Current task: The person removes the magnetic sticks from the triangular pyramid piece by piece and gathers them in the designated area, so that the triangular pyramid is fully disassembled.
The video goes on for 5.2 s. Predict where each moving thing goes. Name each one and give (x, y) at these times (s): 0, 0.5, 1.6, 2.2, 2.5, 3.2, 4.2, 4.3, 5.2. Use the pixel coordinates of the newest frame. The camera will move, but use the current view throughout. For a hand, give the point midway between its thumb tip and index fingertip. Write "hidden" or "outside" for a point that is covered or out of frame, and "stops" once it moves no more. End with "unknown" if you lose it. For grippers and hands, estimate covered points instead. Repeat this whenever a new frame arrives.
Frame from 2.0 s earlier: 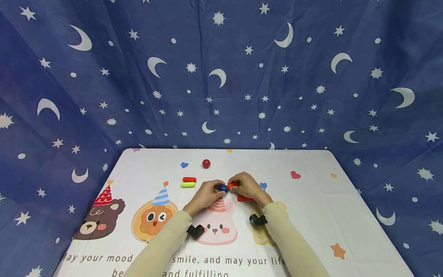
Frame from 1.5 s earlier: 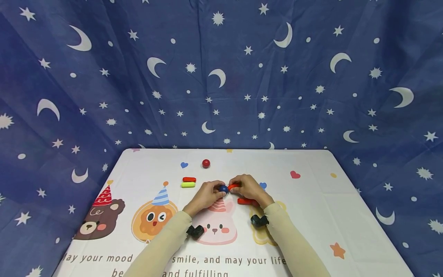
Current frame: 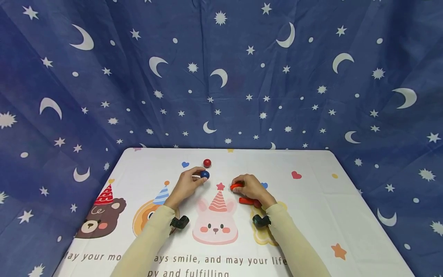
blue magnetic ball: (205, 175) (195, 167) (195, 163) stops
left hand: (205, 174) (195, 167) (194, 163) (198, 162) (197, 162) (194, 159) (217, 172) (220, 173) (234, 186)
right hand: (232, 188) (232, 187) (232, 188) (231, 188) (231, 187) (231, 187) (235, 185) (237, 184) (240, 181)

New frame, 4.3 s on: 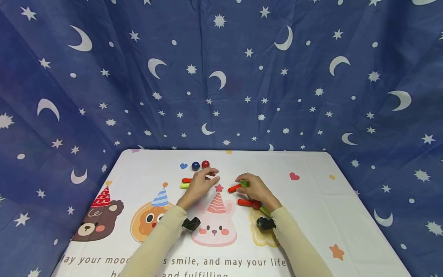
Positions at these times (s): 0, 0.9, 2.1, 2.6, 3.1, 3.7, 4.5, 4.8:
red magnetic stick: (235, 189) (233, 188) (228, 188) (220, 189) (210, 189) (196, 190) (185, 191) (185, 190)
left hand: (218, 175) (232, 187) (229, 188) (222, 190) (212, 191) (198, 191) (187, 191) (187, 192)

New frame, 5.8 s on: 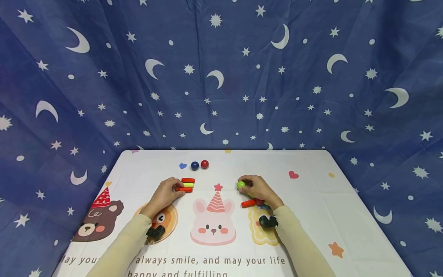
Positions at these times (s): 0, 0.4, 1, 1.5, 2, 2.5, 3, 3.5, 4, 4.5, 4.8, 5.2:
green magnetic ball: (241, 185) (241, 185) (240, 186) (240, 186) (241, 185) (239, 187) (235, 188) (235, 189) (230, 187) (222, 181) (217, 178) (207, 175)
left hand: (184, 190) (183, 189) (191, 186) (208, 188) (225, 183) (232, 184) (236, 188) (236, 190) (231, 187) (223, 181) (217, 178) (209, 175)
right hand: (238, 186) (238, 186) (242, 185) (248, 189) (248, 190) (245, 191) (242, 190) stops

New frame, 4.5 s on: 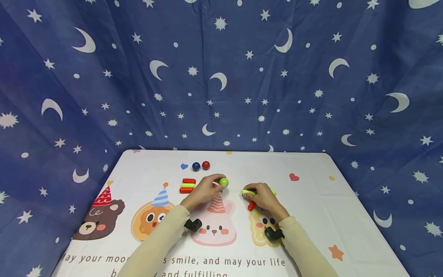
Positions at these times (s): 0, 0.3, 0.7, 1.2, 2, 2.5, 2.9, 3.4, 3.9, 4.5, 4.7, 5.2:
green magnetic ball: (224, 182) (218, 179) (209, 176) (200, 172) (186, 166) (184, 165) (185, 166) (187, 168) stops
left hand: (225, 182) (219, 179) (211, 176) (201, 171) (186, 165) (185, 165) (185, 165) (187, 167) (186, 167) (184, 166) (181, 164) (186, 162)

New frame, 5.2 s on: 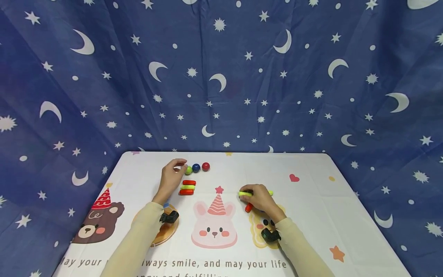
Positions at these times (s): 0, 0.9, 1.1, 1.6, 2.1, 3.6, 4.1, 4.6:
neon yellow magnetic stick: (245, 194) (244, 194) (244, 195) (243, 194) (236, 194) (221, 192) (209, 191) (199, 195)
red magnetic stick: (249, 207) (249, 205) (249, 205) (247, 205) (240, 206) stops
neon yellow magnetic stick: (271, 193) hidden hidden hidden hidden (254, 196) stops
left hand: (186, 163) (220, 180) (228, 183) (238, 191) (238, 196) (222, 193) (211, 193) (201, 195)
right hand: (239, 195) (248, 194) (249, 193) (248, 194) (241, 196) stops

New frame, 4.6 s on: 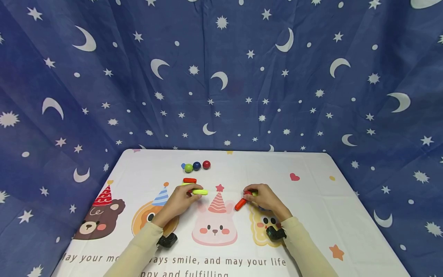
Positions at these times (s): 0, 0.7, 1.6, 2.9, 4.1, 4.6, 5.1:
neon yellow magnetic stick: (199, 192) (189, 193) stops
red magnetic stick: (240, 204) (240, 204) (240, 204) (240, 203) (237, 197) stops
left hand: (202, 193) (191, 193) (186, 195) (185, 190) (233, 196) (237, 198) (237, 197)

